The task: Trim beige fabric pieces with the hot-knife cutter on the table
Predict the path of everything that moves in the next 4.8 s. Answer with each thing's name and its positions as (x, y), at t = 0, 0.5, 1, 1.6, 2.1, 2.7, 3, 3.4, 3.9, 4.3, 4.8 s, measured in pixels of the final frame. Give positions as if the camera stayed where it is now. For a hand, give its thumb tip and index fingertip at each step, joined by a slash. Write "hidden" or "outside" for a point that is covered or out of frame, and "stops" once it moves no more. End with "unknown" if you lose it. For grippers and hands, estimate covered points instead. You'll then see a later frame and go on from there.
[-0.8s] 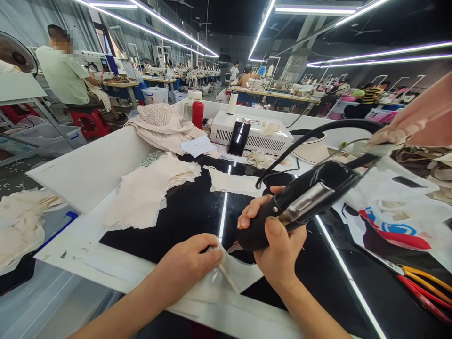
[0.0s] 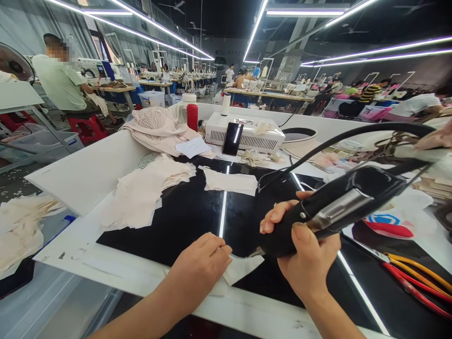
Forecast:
black hot-knife cutter: (332, 208) (351, 225) (310, 204) (297, 202) (342, 231) (340, 220) (323, 218) (333, 214) (321, 213) (315, 212) (312, 212)
beige fabric piece: (233, 269) (231, 270) (231, 270) (232, 269) (231, 271) (208, 253) (208, 251) stops
left hand: (225, 254)/(231, 258) (222, 263)/(229, 261) (221, 267)/(229, 264) (220, 266)/(229, 265) (221, 265)/(230, 264) (223, 279)/(238, 279) (229, 280)/(240, 279) (228, 281)/(241, 275) (228, 280)/(239, 277) (230, 282)/(240, 279) (238, 277)/(243, 276)
right hand: (290, 219)/(297, 197) (298, 236)/(307, 212) (272, 218)/(281, 197) (260, 214)/(269, 196) (297, 245)/(300, 215) (294, 235)/(298, 208) (282, 235)/(285, 208) (296, 231)/(299, 203) (292, 232)/(288, 203) (286, 234)/(283, 204) (285, 233)/(282, 203)

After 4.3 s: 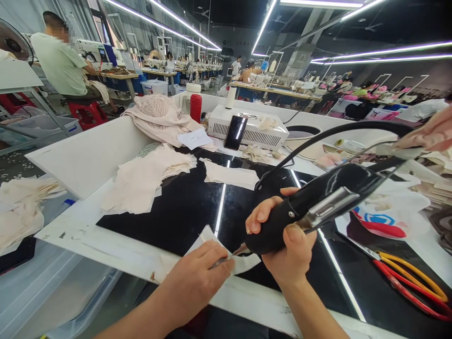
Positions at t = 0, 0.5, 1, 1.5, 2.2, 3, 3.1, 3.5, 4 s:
black hot-knife cutter: (315, 203) (312, 204) (316, 203) (309, 204) (322, 208) (347, 216) (346, 216) (327, 219) (323, 196)
left hand: (224, 269)/(234, 266) (233, 265)/(238, 264) (230, 272)/(236, 269) (231, 272)/(237, 267) (226, 270)/(244, 262) (227, 269)/(243, 261) (226, 268)/(245, 261) (223, 267)/(244, 260) (226, 265)/(242, 249)
right hand: (285, 223)/(283, 195) (283, 222)/(282, 195) (283, 219)/(283, 193) (276, 220)/(278, 193) (287, 224)/(290, 199) (304, 232)/(304, 202) (302, 231)/(302, 203) (298, 229)/(300, 204) (288, 208)/(295, 198)

